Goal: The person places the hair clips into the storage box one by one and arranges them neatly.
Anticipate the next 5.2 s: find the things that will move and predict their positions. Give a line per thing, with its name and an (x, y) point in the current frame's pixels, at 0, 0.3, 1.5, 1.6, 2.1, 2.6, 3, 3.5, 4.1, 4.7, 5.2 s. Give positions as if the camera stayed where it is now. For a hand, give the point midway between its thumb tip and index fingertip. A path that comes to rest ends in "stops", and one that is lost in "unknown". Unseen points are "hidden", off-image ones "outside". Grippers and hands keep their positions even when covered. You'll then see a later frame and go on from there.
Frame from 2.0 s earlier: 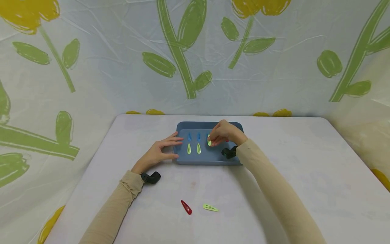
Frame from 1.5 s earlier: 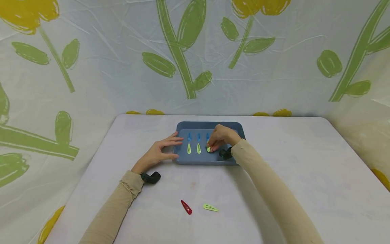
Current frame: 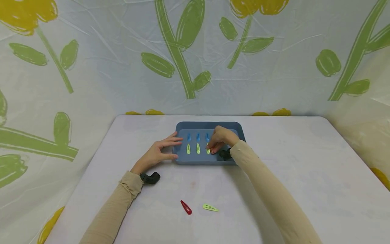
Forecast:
right hand: (209, 149) (208, 149) (211, 143) (212, 143) (209, 155) (211, 176) (213, 198) (212, 210) stops

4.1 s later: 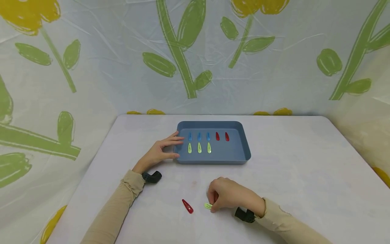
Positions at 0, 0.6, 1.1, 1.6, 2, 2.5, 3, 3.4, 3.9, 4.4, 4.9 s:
lime green hair clip: (210, 207) (209, 204) (209, 203) (208, 200) (209, 197) (211, 192) (212, 187) (212, 185) (212, 179) (212, 173) (213, 167)
right hand: (214, 210) (214, 209) (213, 207) (213, 202) (214, 199) (216, 197) (215, 193) (215, 190) (214, 186) (211, 180) (213, 172)

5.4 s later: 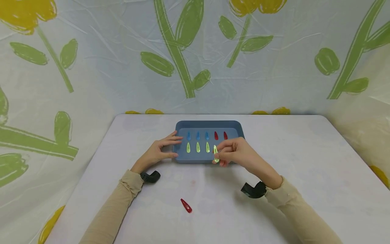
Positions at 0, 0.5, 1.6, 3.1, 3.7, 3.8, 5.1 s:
lime green hair clip: (216, 154) (219, 141) (220, 125) (219, 131) (218, 142) (218, 144) (217, 148)
right hand: (215, 156) (217, 141) (221, 124) (220, 129) (220, 138) (220, 139) (219, 144)

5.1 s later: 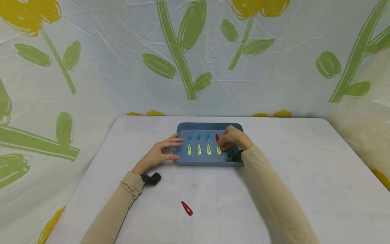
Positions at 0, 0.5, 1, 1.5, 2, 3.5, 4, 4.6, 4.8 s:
right hand: (220, 146) (220, 146) (219, 148) (219, 148) (222, 144) (187, 171) (182, 200) (186, 211) (186, 211)

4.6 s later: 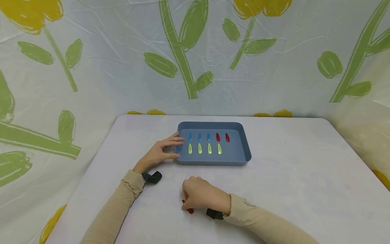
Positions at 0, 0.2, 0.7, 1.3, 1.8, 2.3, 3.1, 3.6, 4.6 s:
red hair clip: (188, 207) (188, 208) (188, 207) (188, 207) (189, 203) (190, 198) (195, 185) (201, 176) (213, 156)
right hand: (186, 209) (186, 209) (186, 209) (186, 210) (187, 205) (189, 200) (194, 187) (199, 177) (213, 156)

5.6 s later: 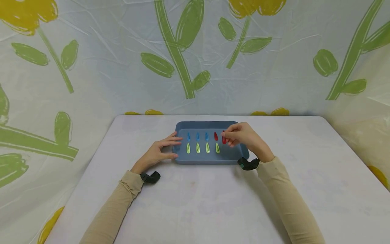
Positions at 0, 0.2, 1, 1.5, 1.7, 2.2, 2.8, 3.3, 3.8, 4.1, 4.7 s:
red hair clip: (224, 138) (225, 136) (227, 137) (227, 140) (227, 142) (226, 147) stops
right hand: (224, 137) (226, 135) (229, 135) (228, 138) (228, 139) (227, 143) (228, 147) stops

